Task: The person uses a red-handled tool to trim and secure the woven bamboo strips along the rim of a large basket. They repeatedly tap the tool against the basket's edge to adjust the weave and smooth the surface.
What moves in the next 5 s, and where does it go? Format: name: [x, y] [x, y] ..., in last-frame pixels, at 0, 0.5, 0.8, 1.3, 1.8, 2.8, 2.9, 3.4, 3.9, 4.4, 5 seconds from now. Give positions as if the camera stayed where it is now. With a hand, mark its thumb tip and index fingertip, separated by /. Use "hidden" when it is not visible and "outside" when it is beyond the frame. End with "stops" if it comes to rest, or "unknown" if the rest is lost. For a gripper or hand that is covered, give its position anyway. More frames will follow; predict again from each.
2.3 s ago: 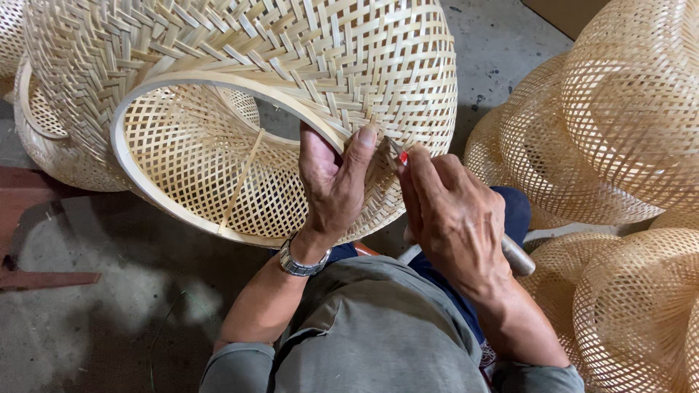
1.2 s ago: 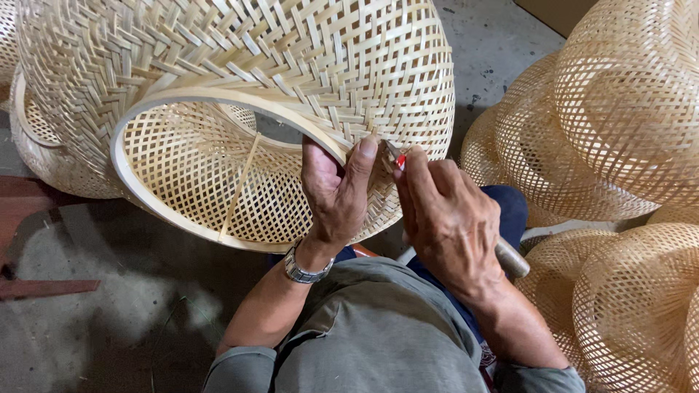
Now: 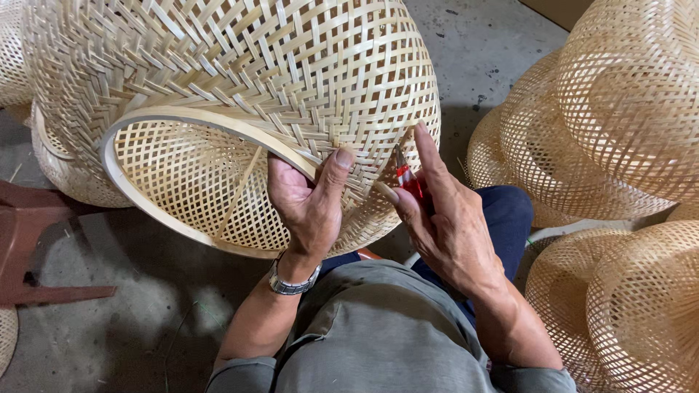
large woven bamboo basket: [235, 115] [227, 101] [236, 95] [233, 99] [228, 100] [241, 102] [243, 101] [220, 108] stops
red-handled knife: [408, 181] [419, 164] [424, 154] [395, 164] hidden hidden [433, 166] [412, 165] [381, 173] [381, 161] [392, 153]
left hand: [344, 156]/[317, 131] [326, 140]/[285, 99] [305, 127]/[264, 85] [315, 135]/[282, 101] [319, 137]/[290, 105] [316, 123]/[312, 116] [313, 125]/[308, 109] [308, 130]/[291, 105] [327, 132]/[322, 133] [338, 137]/[328, 126] [342, 139]/[329, 120]
right hand: [395, 194]/[422, 122] [419, 155]/[436, 110] [420, 161]/[440, 109] [388, 175]/[415, 105] [376, 166]/[387, 113] [445, 161]/[464, 117] [429, 173]/[451, 124] [407, 174]/[430, 120] [383, 192]/[388, 168] [382, 182]/[386, 161] [390, 200]/[405, 167]

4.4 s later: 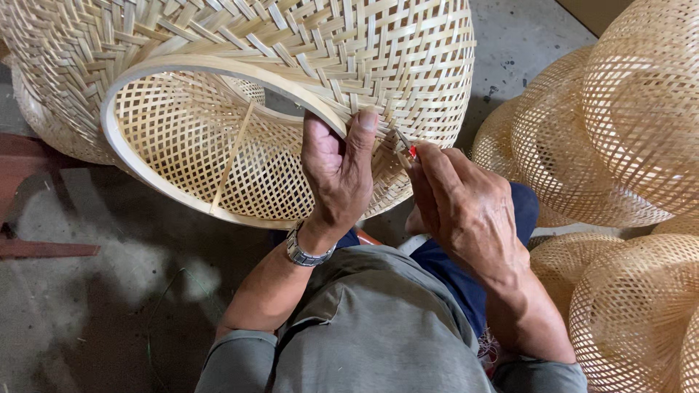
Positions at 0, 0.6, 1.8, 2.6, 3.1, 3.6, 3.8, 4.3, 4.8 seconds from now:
large woven bamboo basket: [240, 81] [246, 79] [245, 81] [248, 80] [256, 77] [254, 77] [252, 74] [243, 79] [245, 79]
red-handled knife: [412, 151] [422, 143] [416, 150] [420, 177] [425, 167] [419, 157] [422, 151] [421, 164] [446, 168]
left hand: [367, 121]/[356, 107] [373, 123]/[359, 101] [380, 129]/[365, 110] [356, 114]/[345, 106] [366, 112]/[357, 104] [370, 111]/[361, 109] [371, 109]/[363, 107] [386, 124]/[353, 89] [388, 127]/[356, 97]
right hand: [409, 174]/[418, 152] [413, 193]/[436, 159] [412, 178]/[425, 155] [416, 187]/[422, 171] [419, 185]/[434, 159] [417, 177]/[429, 166] [419, 173]/[432, 148] [408, 183]/[426, 149] [400, 165]/[416, 134]

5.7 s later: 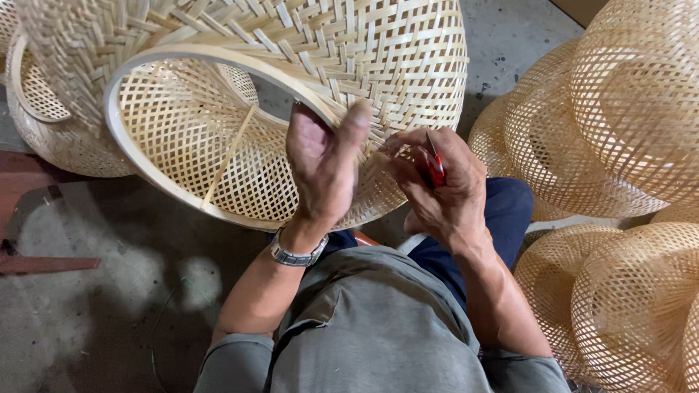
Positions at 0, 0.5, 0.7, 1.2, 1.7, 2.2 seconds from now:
red-handled knife: [436, 167] [423, 160] [414, 157] stops
left hand: [358, 118]/[342, 118] [370, 118]/[353, 98] [375, 122]/[359, 108] [379, 129]/[364, 110] [378, 126]/[362, 112] [381, 131]/[366, 115]
right hand: [393, 164]/[399, 137] [415, 176]/[431, 142] [409, 177]/[427, 155] [409, 177]/[428, 166] [412, 170]/[427, 164] [411, 171]/[429, 164]

